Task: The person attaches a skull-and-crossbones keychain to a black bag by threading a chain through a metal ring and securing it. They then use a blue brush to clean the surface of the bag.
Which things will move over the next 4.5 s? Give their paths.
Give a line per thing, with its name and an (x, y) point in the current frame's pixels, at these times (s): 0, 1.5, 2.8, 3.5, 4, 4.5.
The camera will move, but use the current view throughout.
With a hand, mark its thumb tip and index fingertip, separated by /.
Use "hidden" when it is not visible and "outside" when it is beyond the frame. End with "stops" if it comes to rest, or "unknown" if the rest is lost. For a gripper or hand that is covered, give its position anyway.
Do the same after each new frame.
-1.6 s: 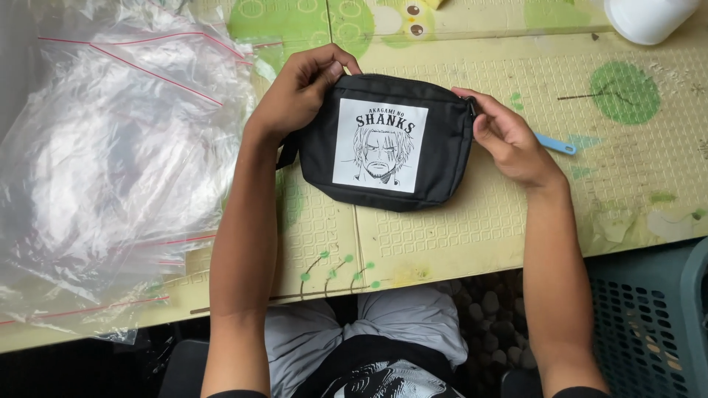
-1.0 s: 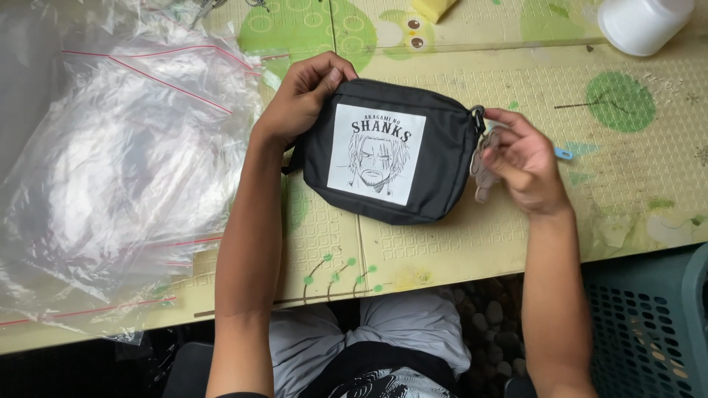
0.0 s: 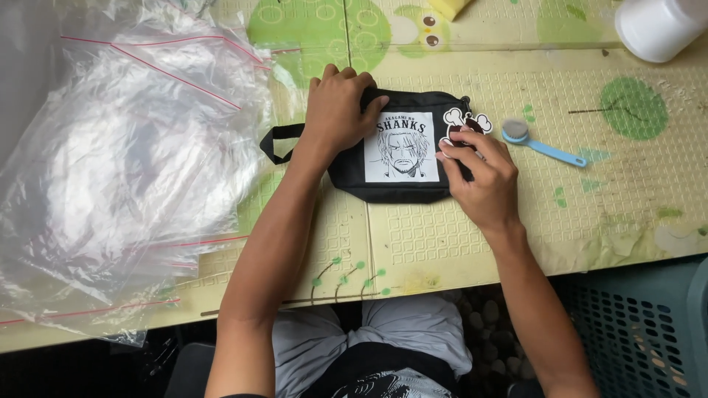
black pouch bag with Shanks print: (398, 146) (412, 158) (416, 165) (418, 166) (418, 163) (402, 157)
skull-and-crossbones keychain: (467, 128) (515, 139) (514, 126) (520, 110) (525, 97) hidden
left hand: (384, 101)/(365, 98) (482, 155)/(480, 118) (478, 125)/(482, 105) (491, 117)/(475, 99) (483, 115)/(490, 99) (451, 105)/(490, 90)
right hand: (441, 152)/(443, 146) (498, 130)/(498, 115) (504, 116)/(498, 113) (499, 138)/(490, 120) (535, 89)/(526, 85) (468, 118)/(470, 96)

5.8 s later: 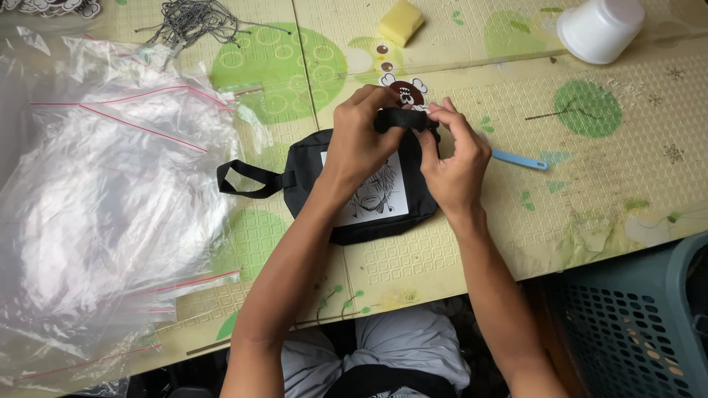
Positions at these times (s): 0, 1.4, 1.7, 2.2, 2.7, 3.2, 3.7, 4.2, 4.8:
black pouch bag with Shanks print: (363, 184) (366, 184) (364, 186) (364, 187) (360, 183) (366, 193) (365, 196) (367, 201) (372, 175)
skull-and-crossbones keychain: (405, 95) (401, 122) (410, 143) (414, 145) (442, 167) (438, 148) (442, 157) (436, 157) (456, 136)
left hand: (406, 115)/(398, 107) (391, 102)/(400, 89) (391, 134)/(391, 130) (375, 115)/(381, 109) (389, 124)/(385, 112) (381, 125)/(386, 125) (383, 130)/(369, 135) (372, 152)/(380, 147) (391, 137)/(409, 83)
right hand: (421, 123)/(429, 116) (432, 123)/(420, 116) (440, 119)/(438, 103) (425, 147)/(423, 152) (475, 195)/(474, 192) (416, 163)/(426, 119) (416, 157)/(425, 129) (415, 159)/(415, 137) (423, 130)/(481, 76)

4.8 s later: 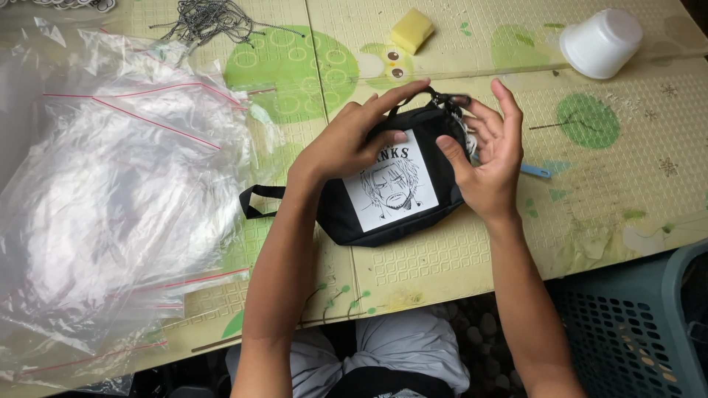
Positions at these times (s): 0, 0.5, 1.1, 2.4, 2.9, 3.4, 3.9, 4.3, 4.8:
black pouch bag with Shanks print: (387, 177) (387, 168) (369, 171) (372, 181) stops
skull-and-crossbones keychain: (470, 142) (469, 140) (418, 165) (436, 183) (430, 179) (422, 173) (425, 171) (425, 170) (432, 175)
left hand: (407, 140)/(428, 89) (402, 125)/(396, 121) (401, 126)/(394, 121) (417, 138)/(414, 137) (400, 134)/(381, 152) (382, 146)/(391, 132) (362, 164)/(349, 144) (350, 143)/(354, 141) (372, 128)/(373, 120)
right hand: (438, 135)/(497, 84) (464, 137)/(472, 137) (437, 136)/(445, 123) (418, 146)/(412, 150) (403, 146)/(420, 149) (413, 145)/(418, 134) (418, 142)/(422, 133) (417, 141)/(422, 132) (427, 144)/(435, 114)

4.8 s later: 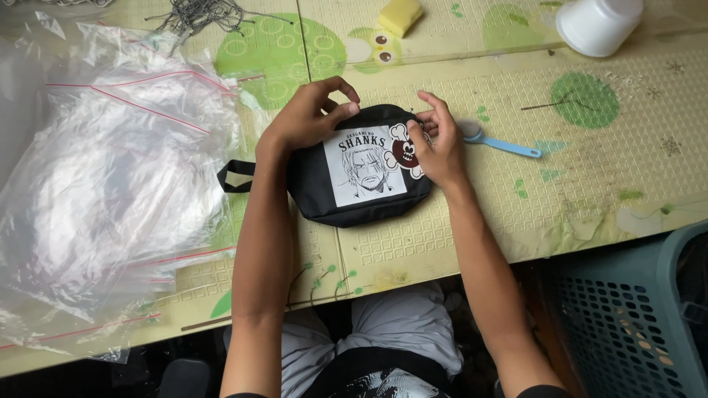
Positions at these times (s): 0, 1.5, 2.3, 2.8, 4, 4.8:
black pouch bag with Shanks print: (361, 165) (373, 138) (366, 134) stops
skull-and-crossbones keychain: (408, 150) (374, 122) stops
blue brush: (500, 144) (435, 129) (360, 134) (443, 158) (389, 134) (357, 103)
left hand: (354, 108)/(357, 101) (365, 159)/(362, 104) (329, 180)/(313, 91) (329, 184)/(314, 94) (333, 183)/(315, 93) (336, 185)/(292, 78)
right hand: (413, 124)/(420, 94) (456, 144)/(442, 133) (373, 128)/(359, 130) (459, 161)/(446, 153) (406, 131)/(392, 130) (367, 102)/(360, 99)

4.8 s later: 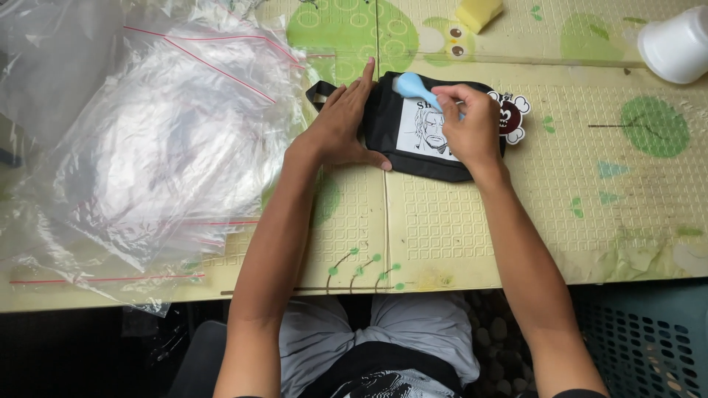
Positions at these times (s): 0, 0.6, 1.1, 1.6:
blue brush: (427, 95) (424, 116) (486, 119) (432, 111)
right hand: (441, 95)/(434, 91) (439, 112)/(429, 110) (500, 122)/(493, 117) (447, 110)/(439, 108)

